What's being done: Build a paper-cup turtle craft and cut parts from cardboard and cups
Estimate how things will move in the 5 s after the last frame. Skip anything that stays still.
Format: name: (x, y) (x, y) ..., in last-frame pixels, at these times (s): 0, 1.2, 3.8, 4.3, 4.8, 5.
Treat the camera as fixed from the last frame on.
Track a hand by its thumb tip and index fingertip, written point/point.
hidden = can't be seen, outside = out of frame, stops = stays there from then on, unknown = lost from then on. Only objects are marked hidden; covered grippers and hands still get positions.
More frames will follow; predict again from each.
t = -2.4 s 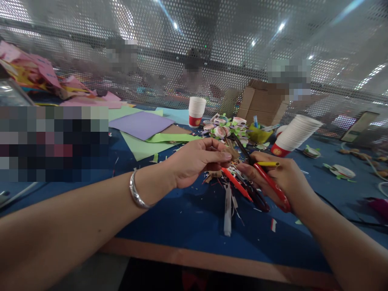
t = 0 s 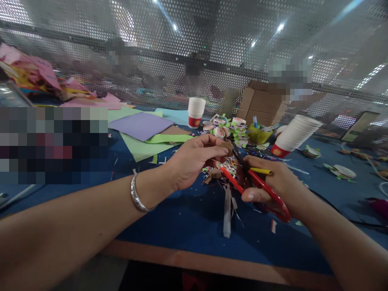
red and yellow scissors: (256, 178) (271, 168) (253, 172) stops
plain cardboard disc: (227, 149) (211, 148) hidden (199, 171) (191, 169) (191, 169)
cardboard disc with dark print: (215, 173) (215, 173) (213, 176) (205, 172) (206, 182) (206, 182)
left hand: (231, 150)/(224, 150) (219, 140)/(217, 141) (214, 185)/(211, 181) (200, 178)/(202, 173) (191, 163)/(190, 166) (188, 159)/(187, 160)
right hand: (237, 196)/(243, 178) (242, 162)/(263, 170) unknown

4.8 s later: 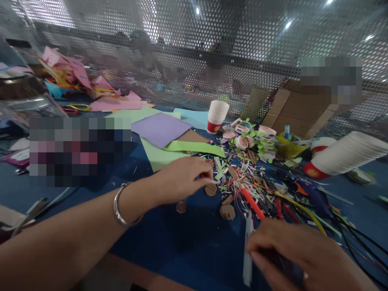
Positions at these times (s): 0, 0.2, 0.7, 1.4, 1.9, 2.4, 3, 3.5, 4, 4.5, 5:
plain cardboard disc: (210, 189) (210, 189) (213, 194) (207, 203) (205, 201) stops
bright green paper strip: (195, 147) (195, 147) (195, 147) (195, 147) (202, 149) (196, 149) (207, 156) (207, 156) (207, 156) (202, 162) (202, 162)
white marker pen: (248, 251) (248, 251) (248, 251) (248, 251) (248, 251) (254, 252) (252, 244) stops
red and white paper cup: hidden hidden hidden hidden hidden hidden hidden hidden (217, 111) (199, 126) (211, 143)
red and white paper cup: hidden hidden hidden hidden hidden hidden hidden hidden (217, 99) (201, 111) (221, 143)
left hand: (211, 184)/(208, 184) (208, 177)/(205, 176) (210, 200)/(215, 195) (207, 196)/(207, 196) (193, 153)/(197, 146) (194, 145)/(195, 148) (195, 154)/(199, 151) (198, 153)/(202, 151) (199, 153)/(202, 152) (209, 143)/(196, 113) (216, 160)/(213, 130)
right hand: (253, 245)/(248, 252) (247, 225)/(241, 229) (238, 227)/(227, 223) (241, 216)/(253, 232) (239, 226)/(257, 240) (246, 226)/(258, 235) (234, 123)/(236, 125) (223, 110)/(222, 110) (224, 105)/(224, 105) (216, 125)/(220, 126) (231, 148)/(232, 149)

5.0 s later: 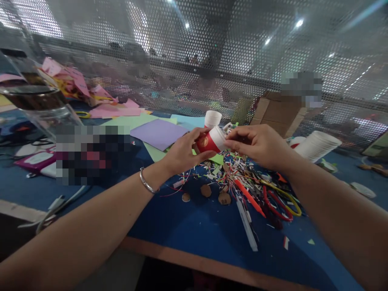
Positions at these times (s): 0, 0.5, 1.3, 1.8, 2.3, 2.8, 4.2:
red and yellow scissors: (274, 196) (274, 196) (273, 199) (291, 174) (283, 162) (261, 182) (260, 188)
red and white paper cup: (209, 141) (194, 131) (213, 146) (221, 145) (222, 146) (225, 148) (229, 150)
red and white paper cup: (219, 137) (236, 138) (239, 146) stops
left hand: (214, 155)/(210, 131) (199, 140)/(193, 124) (211, 137)/(211, 147) (218, 150)/(218, 151) (220, 151)/(216, 150) (224, 159)/(214, 147) (226, 161)/(213, 148)
right hand: (225, 144)/(226, 145) (246, 140)/(247, 143) (275, 199)/(274, 197) (285, 184)/(282, 169) (323, 162)/(259, 159) (270, 188)/(249, 186) (257, 187)/(242, 194)

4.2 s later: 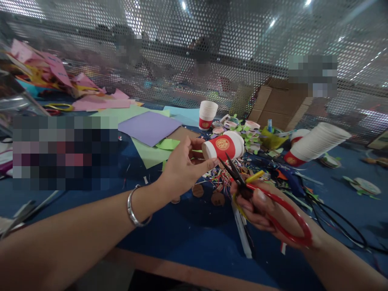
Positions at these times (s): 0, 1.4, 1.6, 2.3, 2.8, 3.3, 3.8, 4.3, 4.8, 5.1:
red and yellow scissors: (256, 192) (257, 197) (252, 196) (251, 191) (251, 194) (252, 198) (251, 198) (250, 201) stops
red and white paper cup: (223, 147) (223, 150) (229, 158) (232, 161) (236, 161) (238, 158) (239, 158) (239, 158) (246, 161) (244, 160)
left hand: (219, 160)/(205, 144) (219, 164)/(205, 151) (223, 172)/(212, 156) (230, 175)/(215, 161) (229, 178)/(219, 166) (231, 170)/(214, 155) (228, 164)/(217, 162) (229, 177)/(223, 162) (233, 179)/(226, 160) (235, 170)/(220, 161)
right hand: (252, 191)/(236, 197) (252, 194)/(235, 198) (247, 190)/(236, 199) (242, 187)/(235, 202) (237, 190)/(246, 218) (229, 200)/(253, 230) (230, 195)/(232, 210) (229, 198)/(231, 212) (233, 198)/(233, 211) (231, 198)/(228, 203)

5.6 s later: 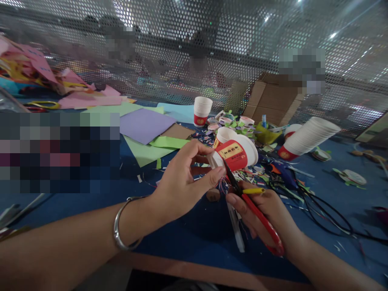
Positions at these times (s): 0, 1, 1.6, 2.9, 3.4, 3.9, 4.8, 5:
left hand: (224, 171)/(214, 160) (227, 173)/(214, 159) (220, 184)/(231, 170) (221, 178)/(222, 163) (230, 181)/(217, 150) (223, 178)/(221, 157) (222, 179)/(224, 163) (223, 179)/(225, 161)
right hand: (224, 196)/(227, 204) (224, 200)/(225, 201) (225, 201)/(221, 195) (226, 201)/(222, 200) (225, 198)/(224, 197) unknown

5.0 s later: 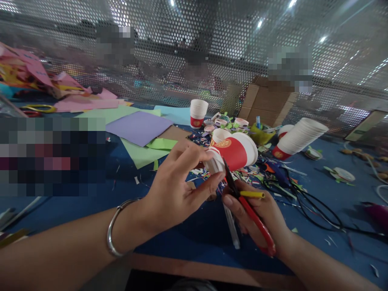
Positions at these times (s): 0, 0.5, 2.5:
red and yellow scissors: (241, 200) (243, 200) (240, 170)
red and white paper cup: (235, 154) (235, 157) (210, 161)
white paper cup base: hidden (218, 168) (182, 168)
left hand: (217, 178)/(219, 161) (221, 181)/(222, 167) (194, 174)/(191, 163)
right hand: (220, 198)/(224, 202) (220, 200)/(219, 202) (226, 167)/(226, 157)

